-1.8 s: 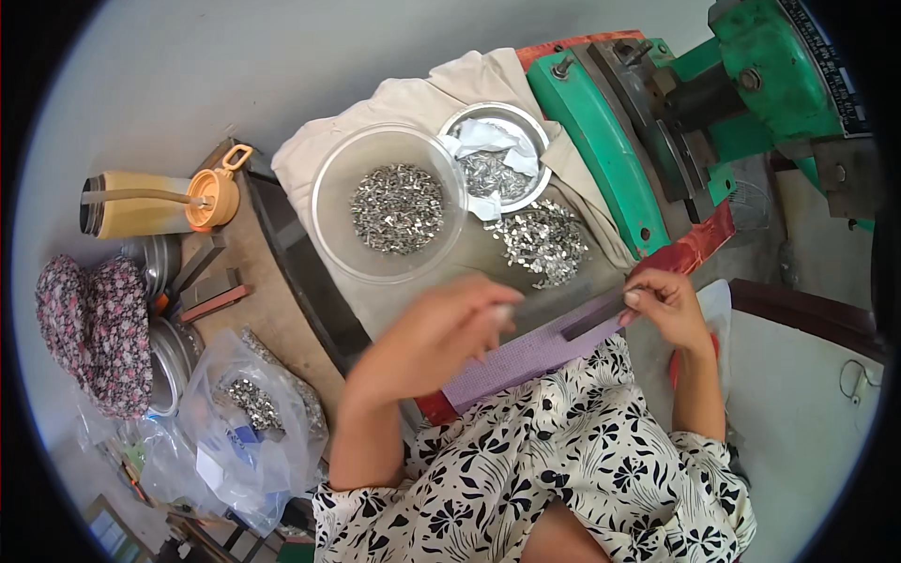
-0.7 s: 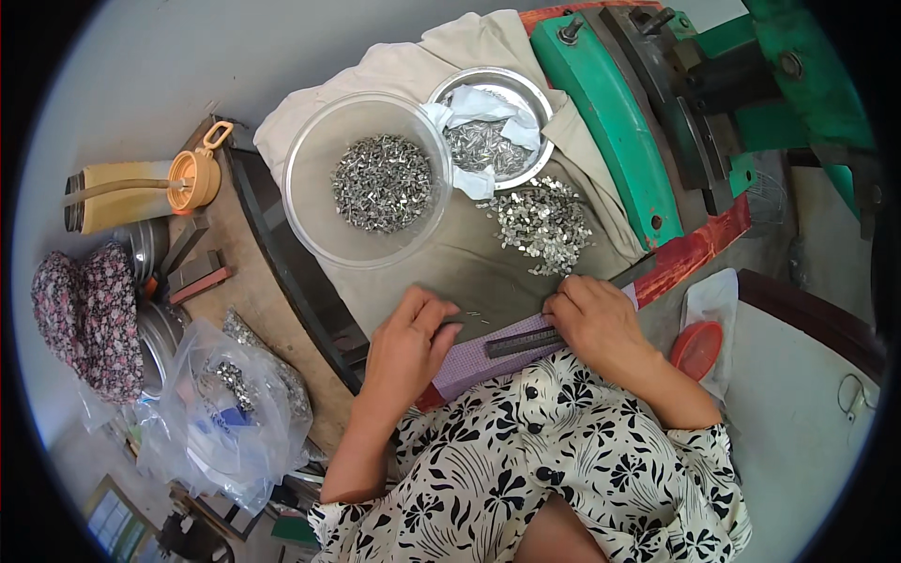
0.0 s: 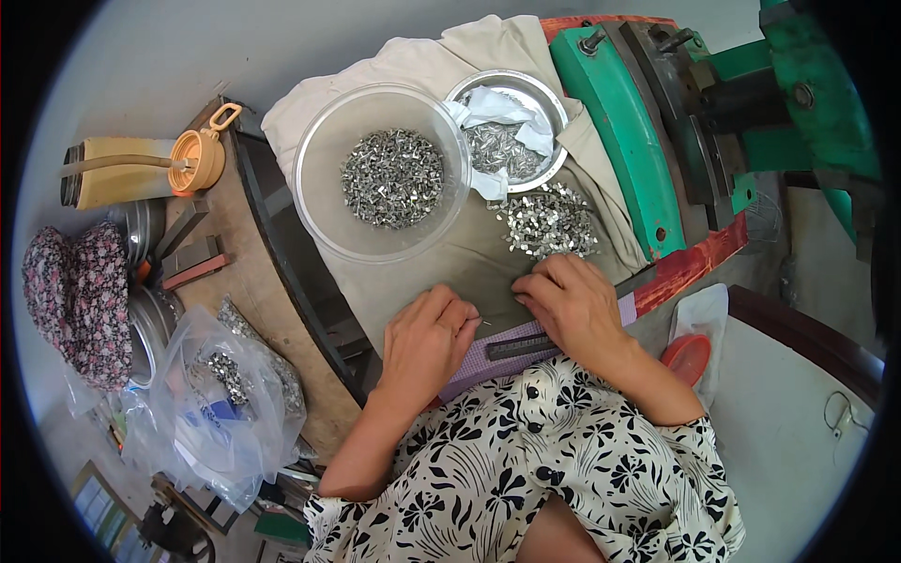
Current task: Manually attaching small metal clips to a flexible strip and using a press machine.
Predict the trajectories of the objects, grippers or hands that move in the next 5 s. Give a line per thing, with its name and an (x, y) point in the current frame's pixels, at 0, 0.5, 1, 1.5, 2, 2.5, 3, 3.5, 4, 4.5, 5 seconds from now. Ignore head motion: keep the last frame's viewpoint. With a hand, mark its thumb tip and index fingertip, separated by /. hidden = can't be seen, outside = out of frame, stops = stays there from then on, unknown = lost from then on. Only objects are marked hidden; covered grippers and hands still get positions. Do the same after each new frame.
left hand: (471, 327)/(467, 320) (456, 329)/(450, 322) (454, 331)/(446, 323) (539, 216)/(540, 212) (485, 254)/(486, 241) (473, 336)/(472, 315) (481, 328)/(478, 316) (482, 328)/(480, 319) (483, 330)/(481, 320) (476, 326)/(476, 311) (483, 327)/(480, 309)
right hand: (527, 300)/(528, 289) (530, 311)/(523, 297) (528, 314)/(528, 303) (533, 307)/(535, 299) (530, 310)/(535, 300) (546, 279)/(550, 268) (514, 108)/(520, 95) (512, 93)/(514, 88) (516, 89)/(519, 80) (533, 144)/(510, 117) (522, 101)/(530, 83)

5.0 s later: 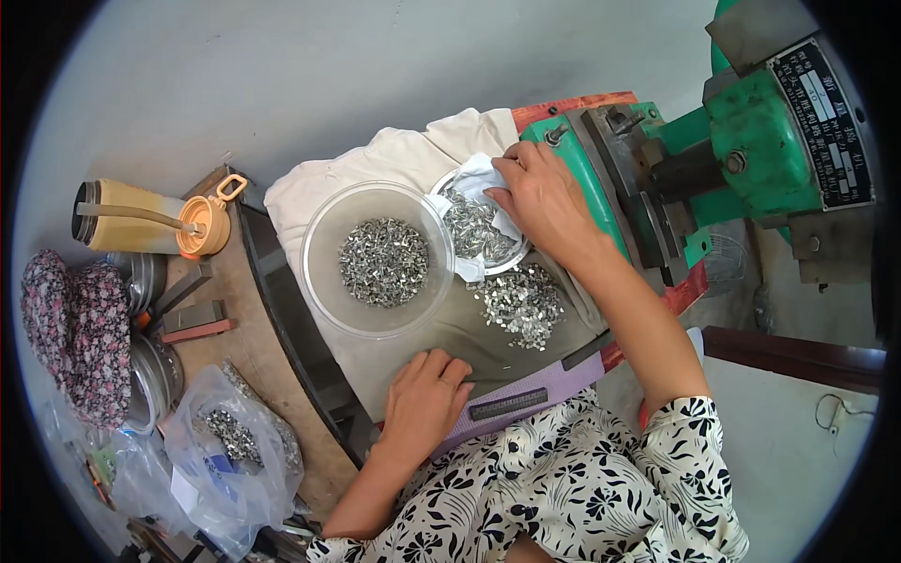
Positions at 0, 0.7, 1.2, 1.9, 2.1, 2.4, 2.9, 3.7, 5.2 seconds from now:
dark slotted metal strip: (507, 404) (507, 404) (507, 404) (507, 404) (507, 404) (507, 404) (503, 405) (526, 386) (526, 386)
left hand: (465, 391)/(462, 375) (468, 386)/(462, 374) (466, 391)/(462, 378) (457, 395)/(458, 384) (458, 395)/(459, 386) (462, 393)/(461, 384) (454, 393)/(455, 385) (441, 395)/(442, 380) (460, 394)/(455, 387)
right hand: (495, 189)/(502, 172) (534, 192)/(527, 171) (548, 239)/(526, 226) (511, 378)/(512, 369) (513, 380)/(513, 374) (534, 295)/(542, 288) (516, 418)/(507, 399) (514, 359)/(514, 348) (497, 333)/(498, 323)

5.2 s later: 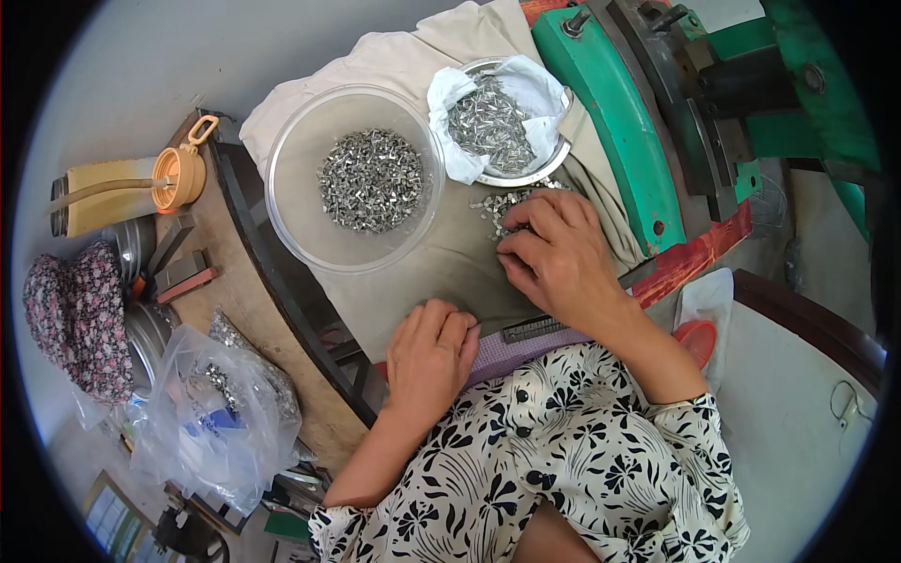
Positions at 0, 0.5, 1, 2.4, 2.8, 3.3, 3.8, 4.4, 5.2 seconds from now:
left hand: (470, 331)/(464, 324) (466, 334)/(462, 328) (459, 332)/(458, 322) (507, 349)/(508, 335) (510, 353)/(504, 334) (500, 341)/(500, 330) (474, 260)/(475, 246) (485, 287)/(480, 280) (485, 288)/(481, 280)
right hand: (511, 262)/(512, 250) (524, 271)/(524, 258) (534, 281)/(535, 270) (545, 306)/(540, 296) (535, 296)/(535, 285) (533, 343)/(532, 335) (531, 271)/(522, 258) (535, 291)/(536, 281) (544, 343)/(546, 336)

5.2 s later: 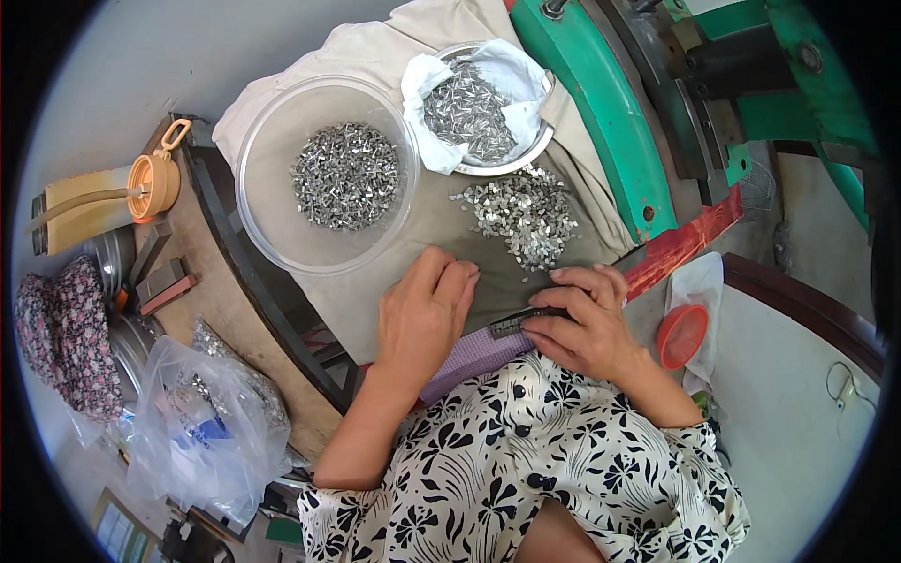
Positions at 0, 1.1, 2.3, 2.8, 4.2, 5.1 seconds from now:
left hand: (469, 282)/(465, 273) (503, 341)/(498, 324) (503, 287)/(504, 275) (482, 286)/(479, 277) (496, 337)/(500, 324) (507, 272)/(509, 259)
right hand: (534, 336)/(535, 329) (539, 329)/(538, 318) (541, 285)/(544, 272) (538, 283)/(543, 273) (550, 328)/(538, 319) (549, 282)/(549, 270)

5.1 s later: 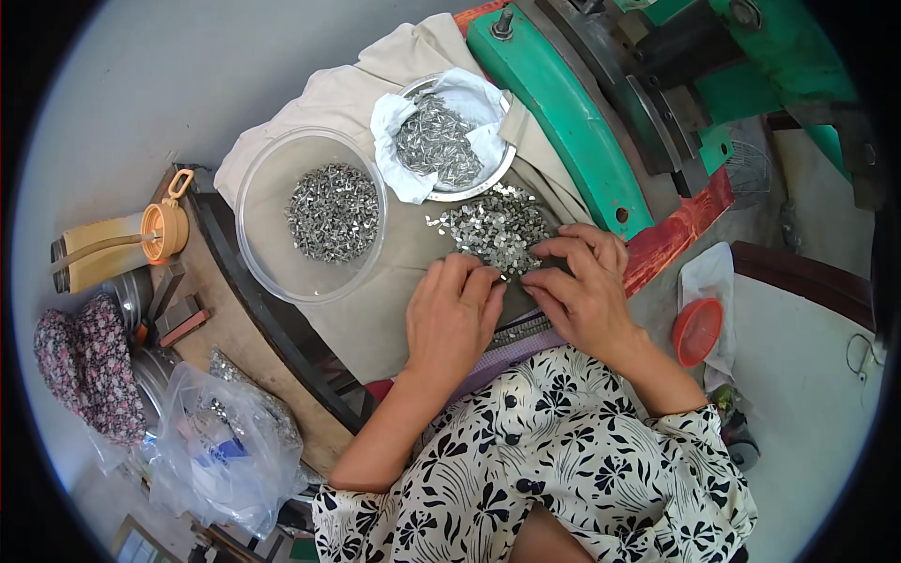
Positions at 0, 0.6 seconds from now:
left hand: (493, 288)/(492, 276) (457, 314)/(458, 296)

